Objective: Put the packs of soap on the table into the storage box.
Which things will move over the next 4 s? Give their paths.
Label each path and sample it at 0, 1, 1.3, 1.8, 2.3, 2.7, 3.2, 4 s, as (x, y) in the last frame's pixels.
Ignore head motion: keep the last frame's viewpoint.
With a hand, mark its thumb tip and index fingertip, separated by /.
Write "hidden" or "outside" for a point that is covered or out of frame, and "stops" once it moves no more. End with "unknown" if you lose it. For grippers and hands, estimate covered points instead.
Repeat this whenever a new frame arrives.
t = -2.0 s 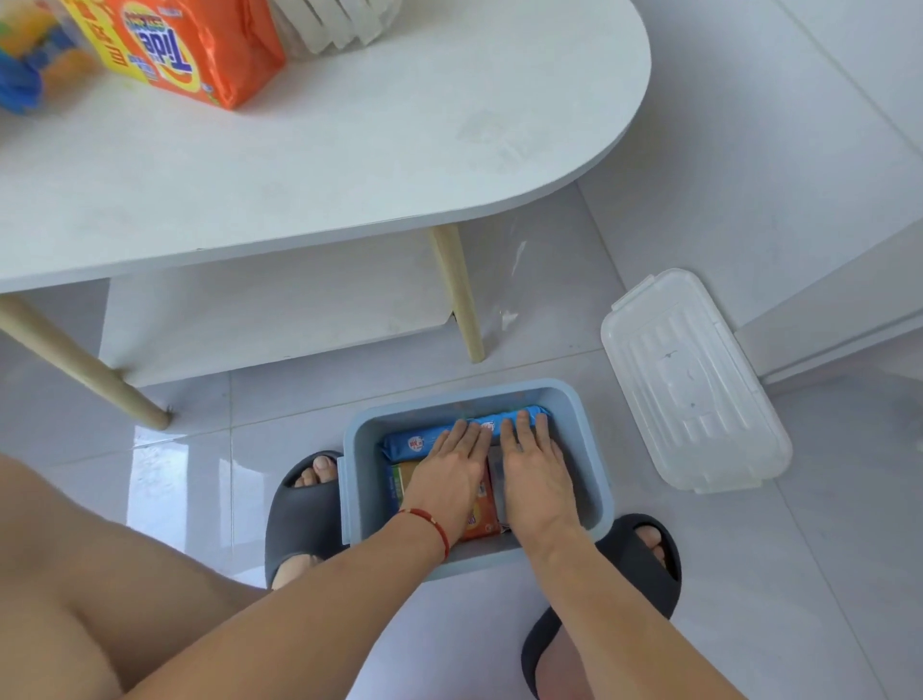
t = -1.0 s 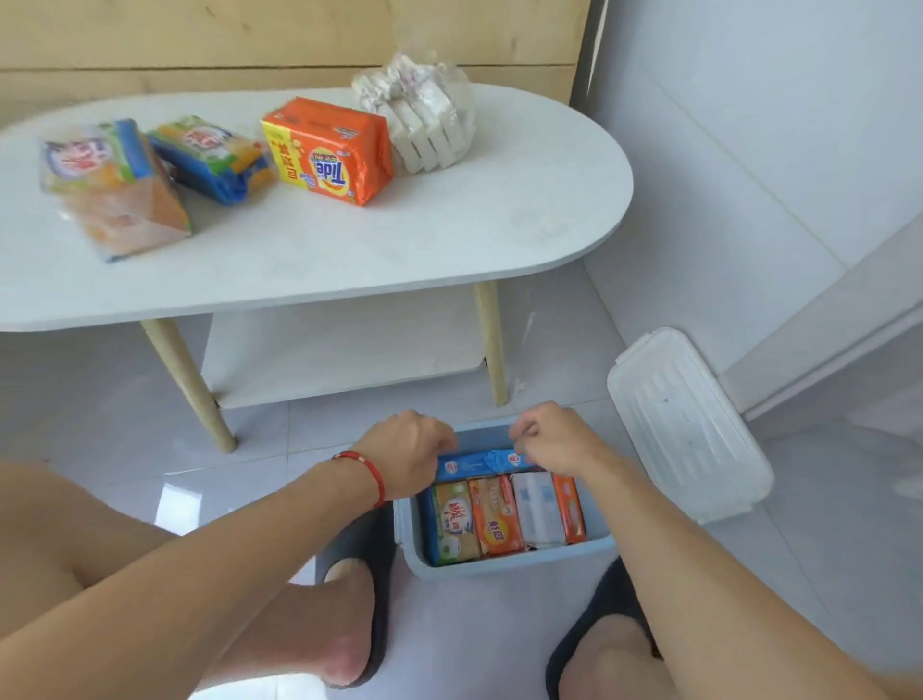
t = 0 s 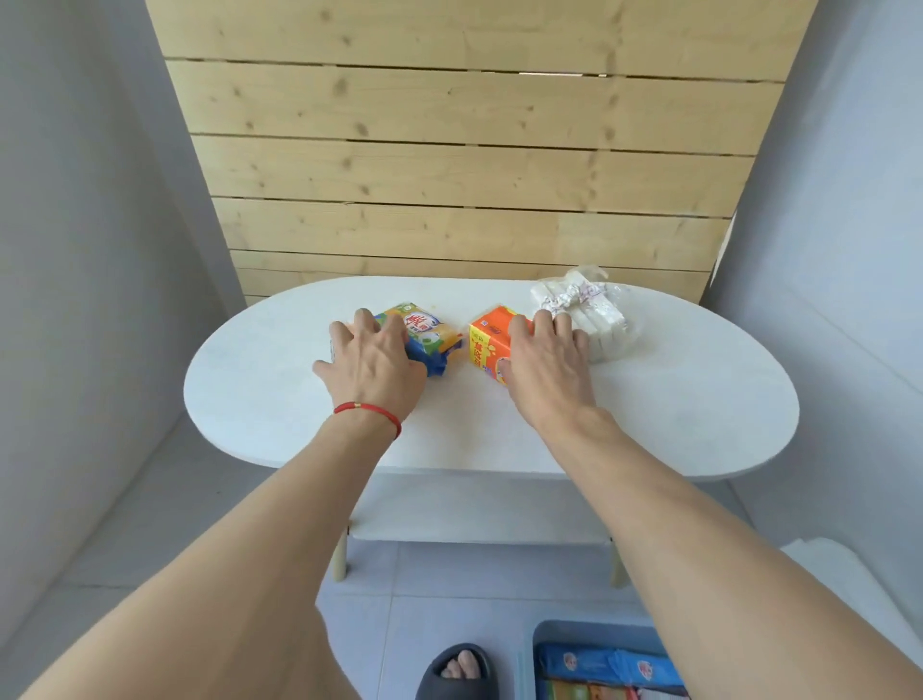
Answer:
orange Tide soap pack: (495, 341) outside outside outside outside stops
large clear-wrapped soap pack with blue stripe: (346, 351) (589, 672) (577, 694) (567, 694) outside stops
small blue and yellow soap pack: (423, 336) (423, 336) (423, 336) (423, 336) (423, 336) (415, 330) (466, 380) (585, 644)
left hand: (397, 357)/(396, 346) outside/(580, 664) outside/(578, 683) outside/(584, 680) (552, 542)/(552, 524) (456, 376)/(451, 344) (482, 406)/(463, 357) (537, 633)/(518, 624)
right hand: (504, 362)/(520, 331) outside outside outside/(647, 685) (606, 612)/(592, 578) (543, 425)/(536, 399) (563, 435)/(545, 411) (608, 671)/(610, 636)

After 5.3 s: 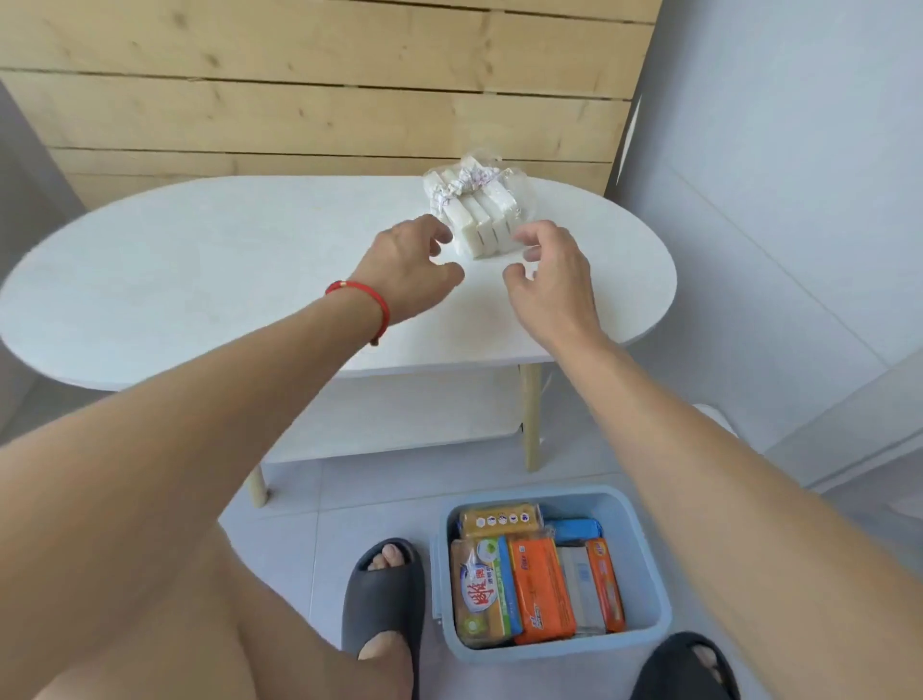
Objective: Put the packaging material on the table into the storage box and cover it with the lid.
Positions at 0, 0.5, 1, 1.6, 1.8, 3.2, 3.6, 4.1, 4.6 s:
small blue and yellow soap pack: (500, 521) (500, 521) (500, 521) (500, 521) (500, 521) (528, 519) (524, 540) hidden hidden
clear bag of white pieces: (477, 206) (471, 199) (566, 312) (614, 563) (612, 554) (609, 587) (609, 587) (609, 587) hidden
white plastic box lid: (717, 420) (717, 420) (717, 420) (717, 420) (717, 420) (745, 517) (761, 509) (629, 552) (583, 580)
left hand: (451, 270)/(449, 238) (473, 242)/(465, 210) (559, 341)/(552, 337) (611, 595)/(595, 557) (600, 585)/(592, 552) (514, 533)/(527, 518) (566, 506)/(566, 512) (510, 526)/(510, 517) (474, 581)/(418, 573)
right hand: (517, 265)/(516, 236) (487, 206)/(494, 206) (589, 344)/(591, 317) (631, 614)/(627, 566) (629, 597)/(618, 568) (767, 552)/(752, 562) (795, 568)/(788, 554) (696, 555)/(689, 551) (663, 593)/(649, 560)

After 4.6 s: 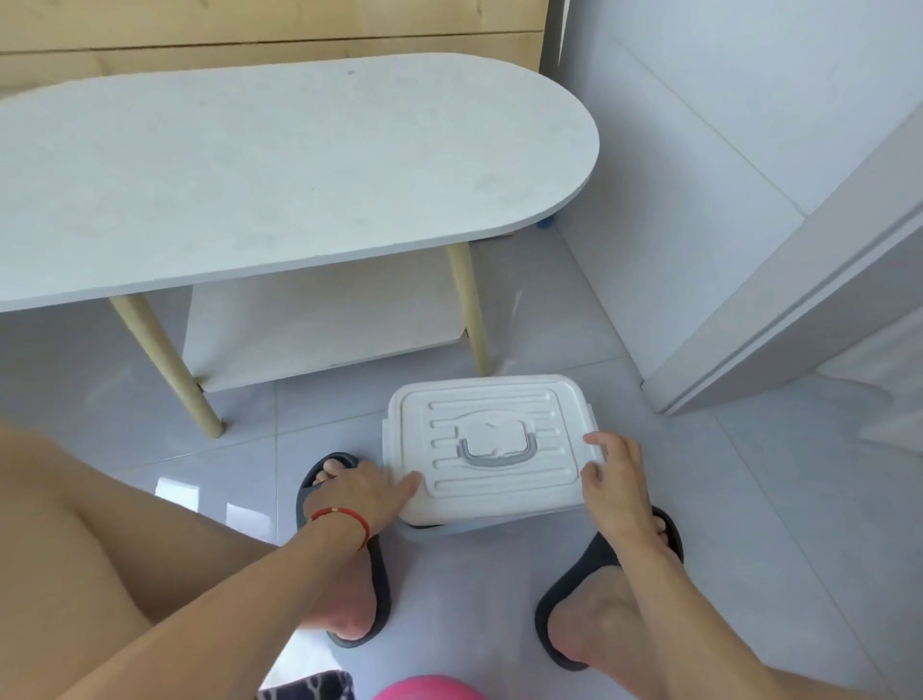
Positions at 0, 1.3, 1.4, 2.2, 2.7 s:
white plastic box lid: (493, 447) (483, 453) (484, 455) (493, 469) (495, 469)
light blue storage box: (483, 522) (483, 522) (483, 522) (490, 539) (492, 539)
left hand: (416, 473)/(367, 475) (483, 501)/(496, 444) (443, 464)/(446, 421) (421, 463)/(399, 474) (402, 455)/(390, 466)
right hand: (597, 464)/(585, 437) (596, 447)/(593, 451) (595, 445)/(594, 449) (609, 484)/(607, 488) (605, 477)/(606, 483)

